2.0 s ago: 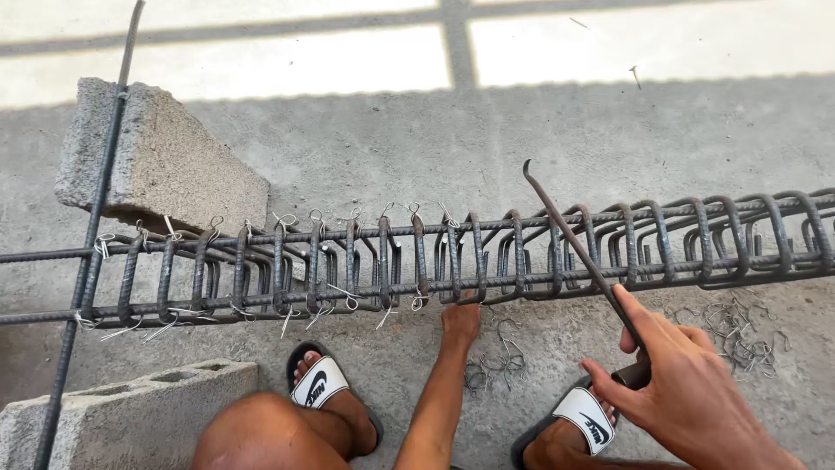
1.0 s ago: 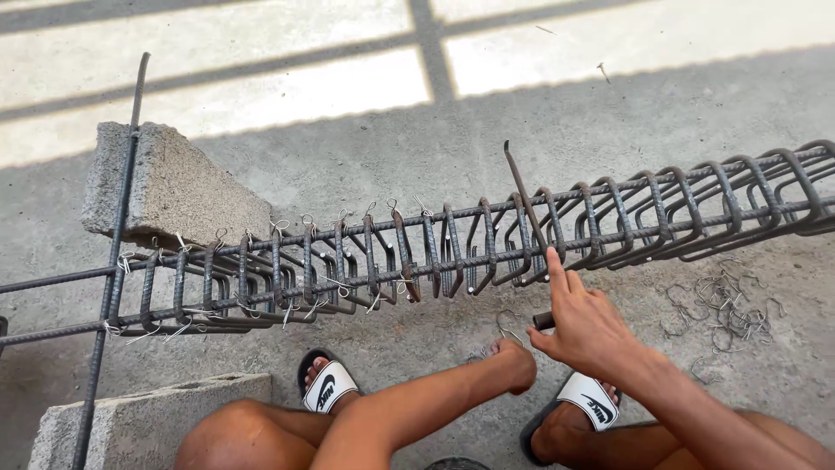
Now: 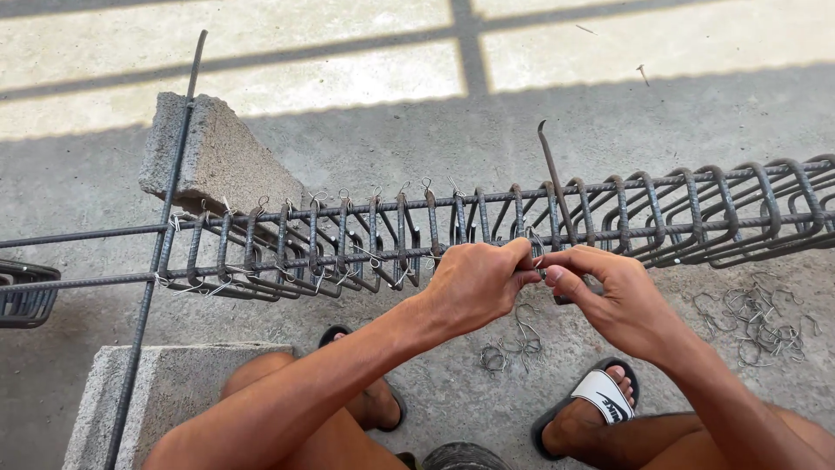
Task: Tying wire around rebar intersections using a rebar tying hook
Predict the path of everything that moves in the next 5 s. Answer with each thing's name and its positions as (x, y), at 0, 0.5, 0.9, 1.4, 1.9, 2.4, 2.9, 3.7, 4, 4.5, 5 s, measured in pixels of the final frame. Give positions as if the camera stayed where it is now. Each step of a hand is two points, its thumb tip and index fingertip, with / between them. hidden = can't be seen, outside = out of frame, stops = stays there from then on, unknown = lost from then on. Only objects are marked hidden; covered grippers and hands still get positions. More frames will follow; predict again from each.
short piece of tie wire: (536, 252) (552, 244) (540, 261) (536, 243) (542, 247) (552, 250) (536, 260) (552, 304) (556, 310) (561, 319) (562, 323)
left hand: (536, 276)/(519, 270) (545, 236)/(534, 219) (547, 241)/(530, 262) (549, 238)/(525, 261) (552, 229)/(547, 225) (550, 223)/(558, 237) (544, 245)/(541, 261) (547, 286)/(520, 334) (544, 313)/(558, 358) (554, 312)/(514, 345) (551, 315)/(525, 343)
right hand: (551, 270)/(531, 268) (565, 251)/(552, 256) (539, 269)/(534, 266) (536, 263)/(532, 278) (529, 264)/(533, 283) (539, 265)/(544, 271) (547, 276)/(547, 266) (571, 285)/(541, 339) (548, 307)/(572, 365) (573, 316)/(615, 357) (575, 318)/(613, 365)

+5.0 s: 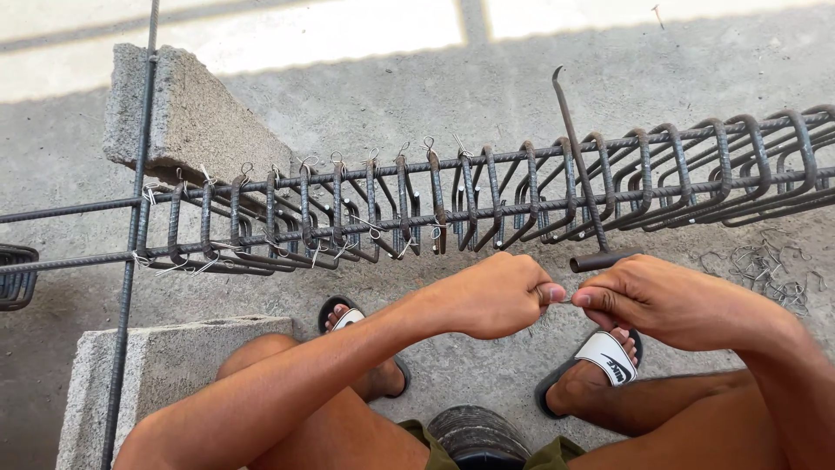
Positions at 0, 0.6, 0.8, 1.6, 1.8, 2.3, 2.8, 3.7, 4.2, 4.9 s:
short piece of tie wire: (565, 302) (545, 271) (543, 267) (545, 256) (548, 256) (552, 261) (553, 260) (560, 251) (557, 246) (575, 222)
left hand: (554, 294)/(526, 323) (539, 258)/(509, 292) (527, 276)/(529, 273) (553, 251)/(540, 265) (548, 254)/(535, 267) (544, 249)/(543, 271) (548, 270)/(538, 265) (544, 242)/(524, 260) (552, 232)/(540, 254) (548, 203)/(515, 232)
right hand: (578, 296)/(618, 344) (563, 279)/(580, 303) (558, 272)/(563, 295) (567, 276)/(554, 275) (567, 287)/(556, 275) (574, 292)/(566, 293) (583, 286)/(572, 290) (572, 274)/(556, 283) (571, 276)/(566, 258) (599, 251)/(602, 257)

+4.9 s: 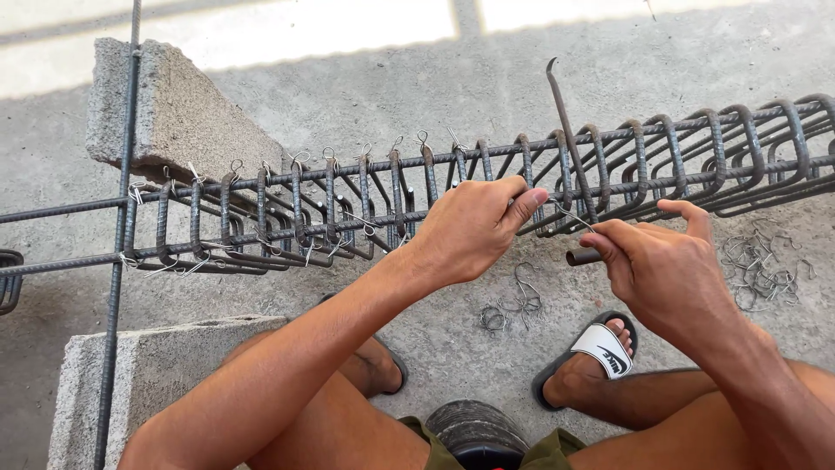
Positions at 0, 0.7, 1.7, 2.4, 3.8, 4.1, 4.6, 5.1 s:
metal rebar tying hook with T-handle: (573, 149) (573, 149) (573, 149) (573, 149) (579, 148) (580, 147) (518, 180) (481, 196)
short piece of tie wire: (568, 213) (560, 227) (546, 238) (533, 265) (475, 129) (466, 129) (432, 123) (421, 127)
left hand: (541, 194)/(508, 224) (545, 218)/(527, 223) (532, 218)/(541, 240) (531, 240)/(530, 270) (485, 112)/(483, 123) (478, 97)/(484, 110) (437, 81)/(443, 99) (430, 88)/(434, 105)
right hand: (592, 241)/(595, 248) (584, 251)/(571, 247) (564, 265)/(563, 270) (549, 294)/(545, 307) (597, 203)/(615, 184) (592, 209)/(614, 158) (525, 243)/(535, 189) (492, 257)/(498, 210)

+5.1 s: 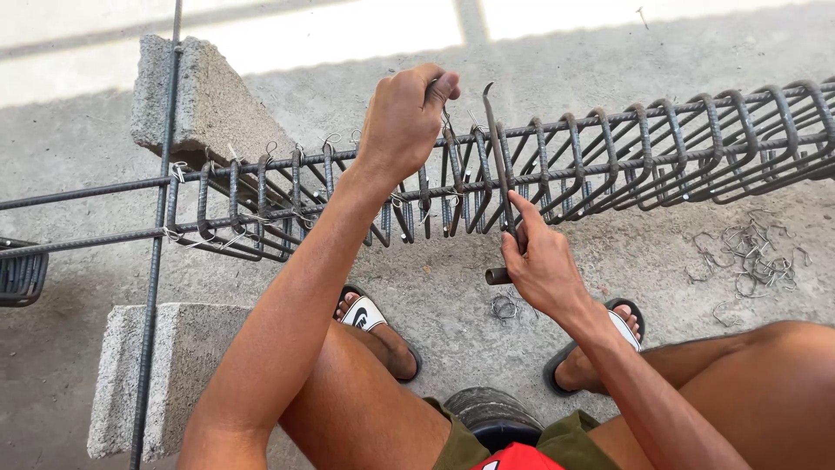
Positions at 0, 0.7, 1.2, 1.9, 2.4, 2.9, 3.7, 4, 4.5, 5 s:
metal rebar tying hook with T-handle: (501, 175) (498, 184) (519, 175) (508, 184) (529, 180) (530, 179) (531, 178) (522, 185) (533, 182) (520, 182)
short piece of tie wire: (445, 115) (455, 113) (456, 115) (457, 119) (461, 121) stops
left hand: (455, 78)/(456, 95) (460, 91)/(458, 107) (460, 94)/(456, 111) (463, 100)/(457, 114) (468, 104)/(461, 117) (472, 107)/(460, 126) (474, 110)/(463, 128) (477, 110)/(467, 125) stops
right hand: (506, 238)/(511, 195) (505, 246)/(510, 201) (519, 240)/(528, 194) (511, 254)/(518, 209) (533, 250)/(539, 202) (531, 245)/(539, 201) (531, 247)/(540, 201) (532, 256)/(534, 213) (541, 248)/(540, 205) (524, 247)/(526, 205)

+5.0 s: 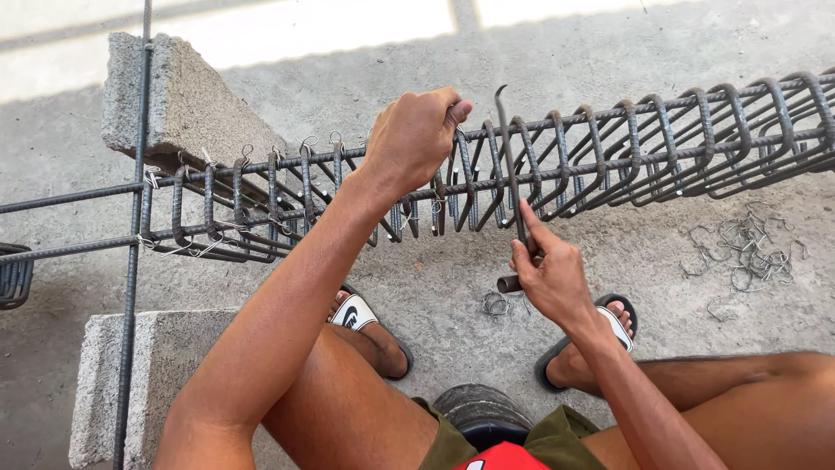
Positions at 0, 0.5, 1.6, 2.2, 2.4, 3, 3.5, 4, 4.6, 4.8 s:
metal rebar tying hook with T-handle: (513, 180) (500, 186) (613, 115) (603, 101) (601, 98) (608, 98) stops
short piece of tie wire: (455, 123) (455, 122) (466, 123) (475, 132) (478, 135) (487, 145) (501, 214) (488, 211) (482, 202) (482, 201)
left hand: (466, 102)/(461, 123) (465, 103)/(462, 124) (480, 112)/(467, 132) (488, 120)/(475, 138) (489, 120)/(480, 135) (490, 99)/(497, 127) (470, 116)/(457, 137) (467, 161)/(449, 177) (449, 170)/(442, 170) (453, 167)/(446, 172)
right hand: (518, 246)/(520, 202) (510, 252)/(510, 208) (622, 168)/(629, 129) (621, 158)/(622, 120) (620, 160)/(620, 126) (493, 180)/(489, 177) (532, 257)/(524, 256) (499, 237)/(495, 233) (499, 225)/(494, 232) (500, 222)/(494, 231)

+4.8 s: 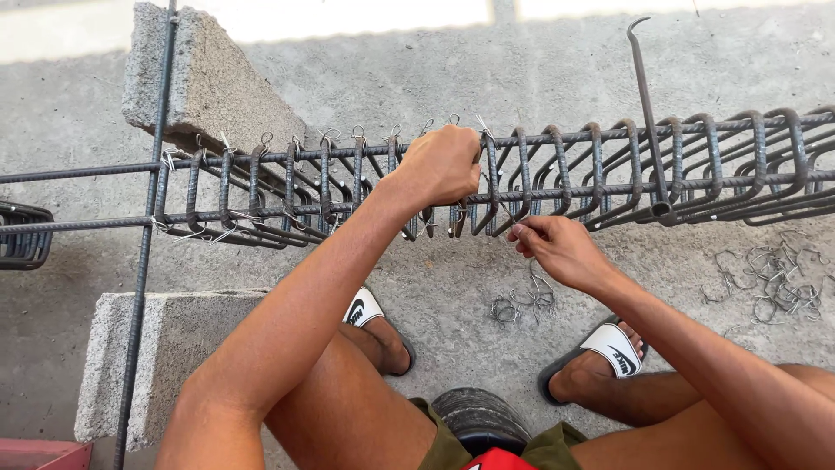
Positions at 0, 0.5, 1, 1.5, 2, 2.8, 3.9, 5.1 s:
metal rebar tying hook with T-handle: (648, 112) (648, 112) (648, 112) (648, 112) (648, 112) (640, 115) (655, 107) (583, 309)
short piece of tie wire: (500, 206) (501, 206) (514, 215) (507, 212) (510, 202) (506, 203) (502, 191) (504, 208)
left hand: (472, 169)/(465, 173) (473, 180)/(466, 181) (492, 210)/(496, 202) (503, 217)/(477, 197) (508, 203)/(476, 199) (501, 204)/(471, 194) (487, 189)/(473, 192) (490, 190)/(484, 184)
right hand: (516, 230)/(509, 238) (515, 225)/(520, 255) (517, 220)/(515, 247) (512, 217)/(517, 244) (561, 181)/(561, 211) (629, 185)/(658, 177) (650, 153)/(662, 175) (630, 332)/(570, 308)

